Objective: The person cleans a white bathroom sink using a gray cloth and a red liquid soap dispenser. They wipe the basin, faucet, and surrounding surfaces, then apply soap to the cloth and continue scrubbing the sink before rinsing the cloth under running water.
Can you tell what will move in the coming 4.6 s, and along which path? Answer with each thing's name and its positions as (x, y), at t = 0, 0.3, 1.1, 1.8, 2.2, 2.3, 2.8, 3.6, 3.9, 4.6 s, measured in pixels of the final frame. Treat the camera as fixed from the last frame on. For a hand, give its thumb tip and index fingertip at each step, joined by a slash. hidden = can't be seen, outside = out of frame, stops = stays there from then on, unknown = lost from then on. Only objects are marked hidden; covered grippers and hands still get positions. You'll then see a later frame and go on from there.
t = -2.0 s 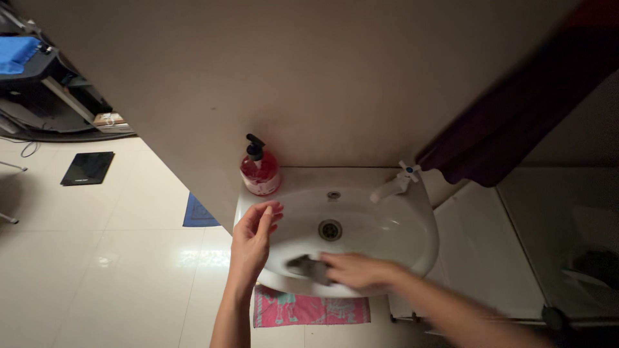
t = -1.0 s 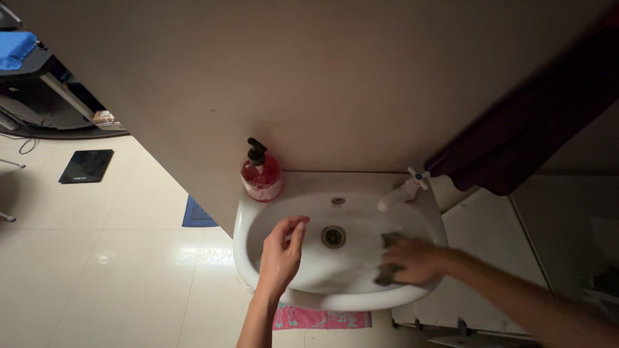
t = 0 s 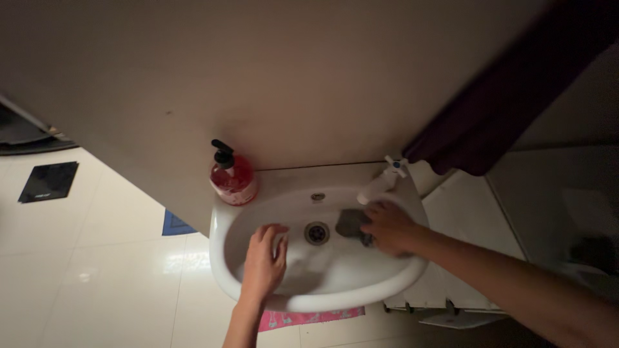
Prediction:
gray cloth: (354, 225) (351, 259) (398, 257) (332, 282) (287, 176) (297, 176) (264, 207) (395, 246) (243, 283) (447, 247)
left hand: (285, 239)/(284, 229) (282, 240)/(277, 230) (259, 230)/(258, 219) (264, 243)/(261, 229) (249, 235)/(240, 220) (249, 237)/(240, 221) (224, 233)/(219, 219) (235, 238)/(246, 225) (191, 247)/(203, 237) (469, 285)/(438, 236)
right hand: (377, 242)/(366, 228) (344, 272)/(348, 258) (406, 260)/(401, 251) (345, 263)/(349, 254) (282, 209)/(268, 183) (313, 202)/(291, 180) (264, 233)/(276, 204) (393, 261)/(389, 242) (230, 320)/(219, 290) (453, 284)/(428, 274)

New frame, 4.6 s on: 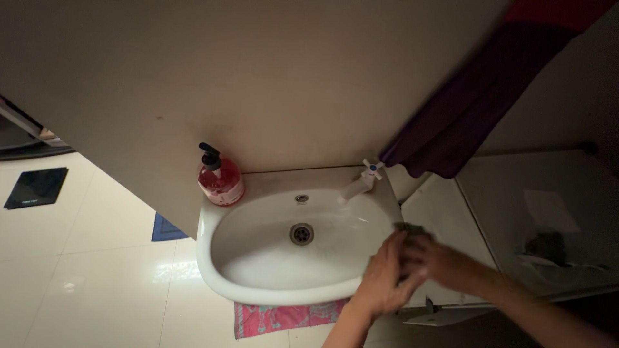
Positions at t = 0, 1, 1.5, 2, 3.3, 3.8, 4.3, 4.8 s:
gray cloth: (411, 242) (356, 268) (236, 250) (373, 250) (305, 245) (341, 262) (312, 286) (356, 290)
left hand: (426, 274)/(402, 231) (355, 294)/(350, 275) (216, 261)/(217, 243) (411, 296)/(383, 257) (258, 254)/(257, 241) (283, 260)/(279, 244) (300, 283)/(295, 263) (364, 271)/(350, 263)
right hand: (418, 277)/(396, 267) (321, 294)/(336, 272) (202, 281)/(205, 253) (372, 287)/(363, 276) (330, 250)/(318, 249) (331, 278)/(324, 275) (322, 296)/(316, 283) (364, 287)/(360, 277)

